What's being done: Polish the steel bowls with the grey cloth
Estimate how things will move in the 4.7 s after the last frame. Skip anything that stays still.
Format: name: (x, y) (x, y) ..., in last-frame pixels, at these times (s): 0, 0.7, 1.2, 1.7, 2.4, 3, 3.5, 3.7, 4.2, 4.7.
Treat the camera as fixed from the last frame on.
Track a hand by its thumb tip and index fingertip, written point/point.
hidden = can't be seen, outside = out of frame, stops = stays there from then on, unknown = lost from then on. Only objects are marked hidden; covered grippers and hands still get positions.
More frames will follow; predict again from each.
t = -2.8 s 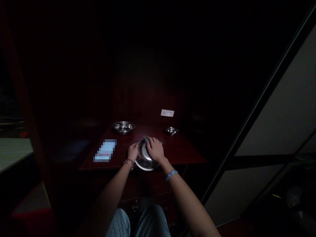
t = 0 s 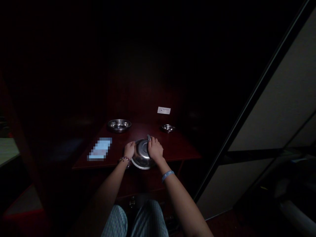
large steel bowl: (144, 154) (146, 150) (145, 145) (143, 142) (141, 141) (140, 141) (153, 135) (148, 137) (140, 139) (137, 139)
grey cloth: (150, 140) (144, 149) (143, 153) (146, 151) (143, 141) (144, 142) (160, 143) (156, 143) (153, 144) (148, 134)
right hand: (150, 140)/(150, 138) (142, 159)/(142, 146) (136, 164)/(136, 151) (141, 160)/(140, 148) (143, 149)/(137, 139) (149, 149)/(143, 135) (159, 139)/(161, 137) (155, 139)/(157, 136) (154, 138)/(162, 136) (149, 124)/(149, 116)

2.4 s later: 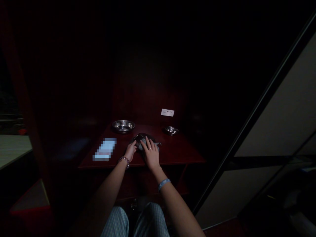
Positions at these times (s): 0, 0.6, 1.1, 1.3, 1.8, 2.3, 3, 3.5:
large steel bowl: (145, 143) (144, 142) (156, 137) (151, 139) (143, 140) (141, 140) (143, 140) (143, 140)
grey cloth: (147, 143) (147, 144) (163, 145) (160, 145) (156, 146) (152, 136) (152, 147) (152, 147)
right hand: (146, 150)/(141, 140) (152, 151)/(147, 137) (162, 141)/(165, 139) (158, 141)/(160, 138) (158, 140)/(165, 139) (154, 126)/(154, 118) (158, 140)/(158, 139) (151, 142)/(151, 142)

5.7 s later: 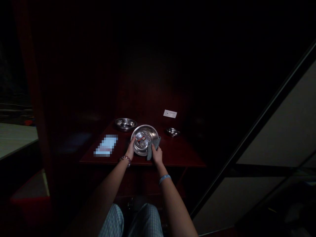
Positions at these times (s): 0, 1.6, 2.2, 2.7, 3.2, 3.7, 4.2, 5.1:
left hand: (134, 135)/(137, 133) (141, 137)/(140, 134) (143, 145)/(141, 139) (142, 140)/(139, 138) (141, 138)/(139, 136) (145, 143)/(140, 136) (148, 145)/(142, 136) (139, 141)/(139, 139)

